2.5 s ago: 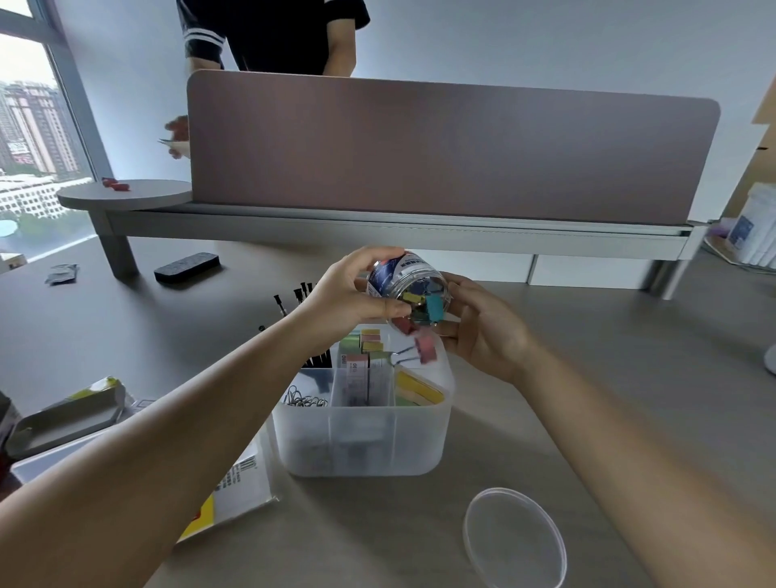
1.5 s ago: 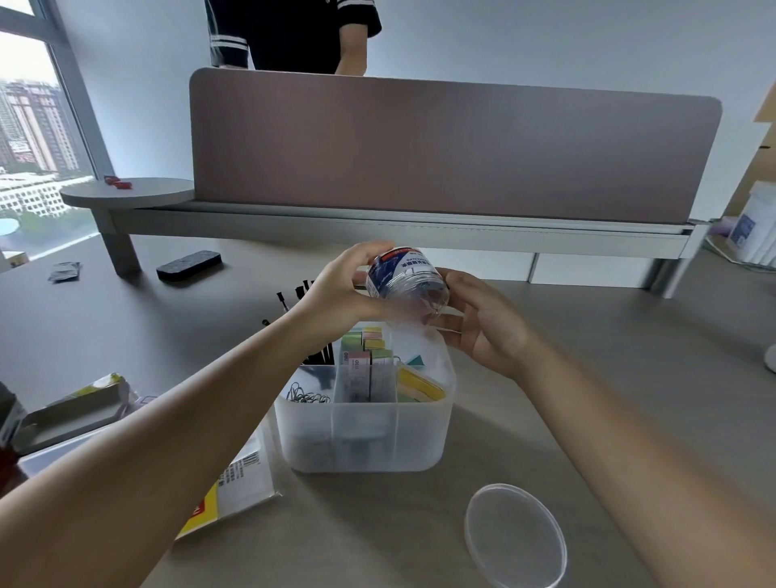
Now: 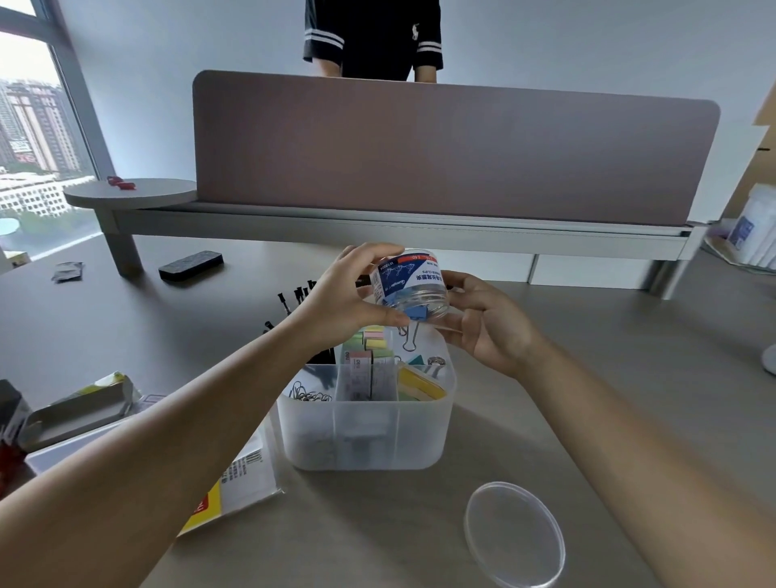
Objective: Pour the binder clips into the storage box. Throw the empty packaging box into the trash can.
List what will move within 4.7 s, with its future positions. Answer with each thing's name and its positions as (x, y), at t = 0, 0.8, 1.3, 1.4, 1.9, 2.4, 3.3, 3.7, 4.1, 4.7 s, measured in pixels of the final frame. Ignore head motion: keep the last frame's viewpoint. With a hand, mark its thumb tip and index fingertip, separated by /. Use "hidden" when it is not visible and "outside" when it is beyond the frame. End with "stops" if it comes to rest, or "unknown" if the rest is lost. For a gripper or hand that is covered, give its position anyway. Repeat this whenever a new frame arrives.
clear plastic jar with blue label: (411, 284) (413, 277) (450, 295) (444, 328) (318, 435) outside outside outside outside outside
round clear plastic lid: (514, 536) (514, 536) (514, 536) (514, 536) (467, 525) outside outside outside outside outside
left hand: (406, 316)/(403, 249) (415, 300)/(403, 235) (443, 307)/(446, 269) (436, 362)/(442, 346) (226, 562)/(243, 537) unknown
right hand: (437, 290)/(425, 274) (437, 268)/(429, 267) (505, 295)/(473, 309) (516, 353)/(480, 366) (432, 581)/(465, 483) outside unknown

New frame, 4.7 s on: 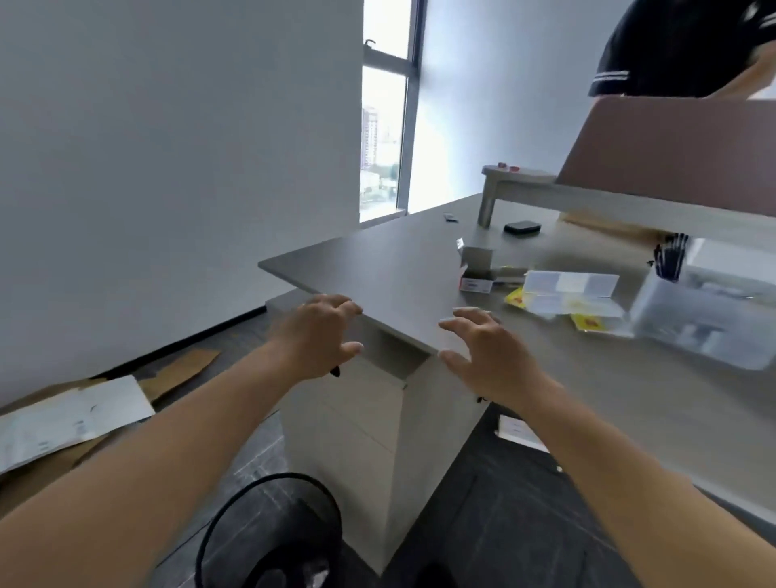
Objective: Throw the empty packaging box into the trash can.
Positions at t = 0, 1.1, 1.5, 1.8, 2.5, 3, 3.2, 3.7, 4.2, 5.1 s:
open white and red cardboard box: (477, 272) (461, 273) (365, 308) (224, 395) (229, 520) (238, 569) (238, 569) hidden hidden hidden
clear hinged plastic case: (570, 292) (558, 279) (476, 291) (336, 357) (310, 502) outside stops
clear packet with yellow header: (519, 298) (519, 298) (519, 298) (519, 298) (519, 298) (519, 298) (519, 298) (519, 298) (536, 296) (493, 306)
clear packet with yellow header: (601, 324) (601, 324) (601, 324) (601, 324) (601, 324) (601, 324) (601, 324) (601, 324) (576, 305) (560, 317)
left hand: (363, 339)/(363, 297) (457, 285)/(455, 269) (364, 327)/(345, 279) (231, 420)/(209, 372) (225, 542)/(214, 501) (231, 509)/(222, 474) (253, 440)/(248, 404) (460, 320)/(452, 285) (535, 289)/(505, 282) (484, 288)/(473, 293)
right hand: (435, 346)/(434, 311) (540, 293)/(537, 294) (449, 310)/(447, 307) (317, 391)/(313, 389) (302, 538)/(289, 532) (279, 499)/(283, 468) (302, 443)/(304, 413) (543, 325)/(556, 296) (567, 313)/(585, 303) (551, 337)/(580, 308)

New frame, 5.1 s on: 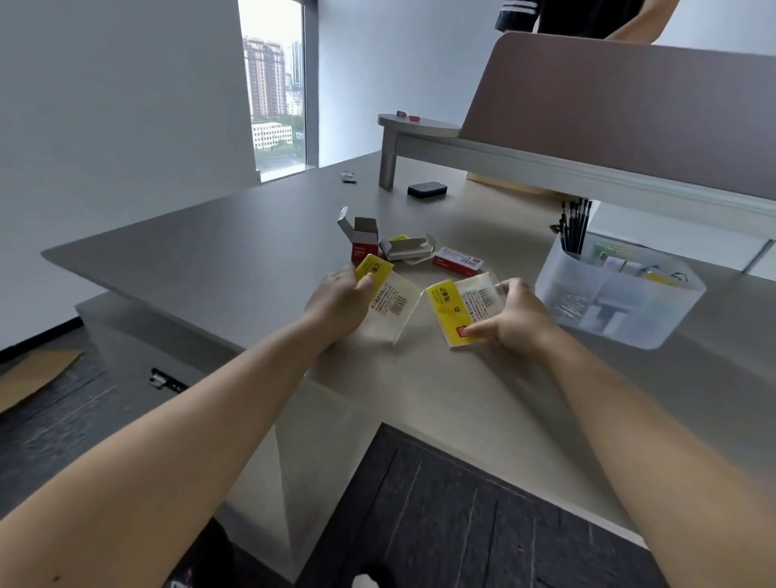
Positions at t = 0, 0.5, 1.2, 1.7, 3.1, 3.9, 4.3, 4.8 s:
clear packet with yellow header: (387, 297) (358, 277) (375, 274) (341, 290) outside outside stops
clear packet with yellow header: (466, 308) (454, 274) (458, 267) (443, 272) outside outside stops
flat red and white box: (457, 261) (458, 263) (458, 265) (447, 273) hidden outside stops
left hand: (375, 274)/(366, 278) (335, 269)/(330, 258) (358, 264)/(354, 252) (320, 283)/(314, 269) outside (80, 396)/(79, 344) (301, 301)/(295, 263) (371, 267)/(371, 223)
right hand: (456, 331)/(489, 291) (458, 280)/(461, 281) (447, 276)/(467, 265) (435, 287)/(450, 265) outside/(179, 530) (163, 387)/(176, 343) (394, 297)/(403, 267) (404, 267)/(412, 235)

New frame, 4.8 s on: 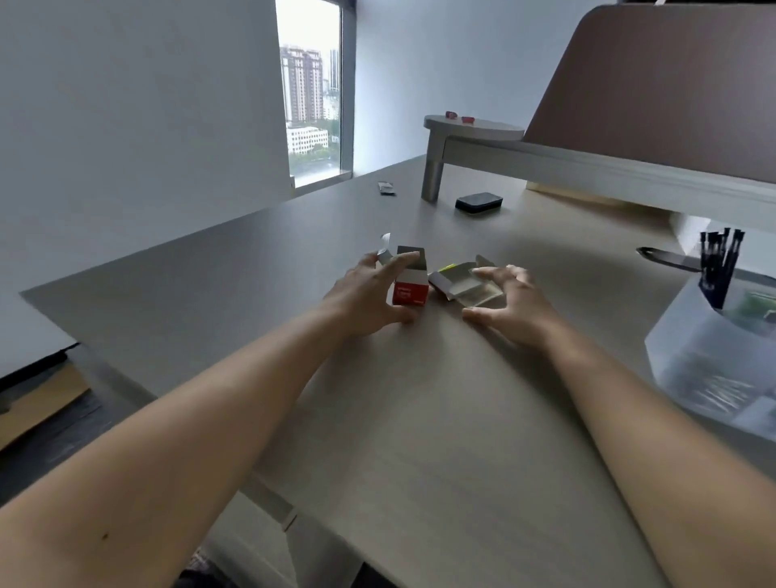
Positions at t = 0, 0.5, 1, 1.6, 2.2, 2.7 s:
small open red box: (410, 279) (396, 274) (311, 318) outside outside outside
open gray and yellow carton: (467, 282) (459, 285) (417, 323) outside outside outside
left hand: (415, 312)/(416, 253) (399, 289)/(390, 271) (319, 344)/(307, 307) outside outside outside
right hand: (459, 311)/(468, 268) (462, 300)/(470, 281) (422, 342)/(436, 314) outside outside outside

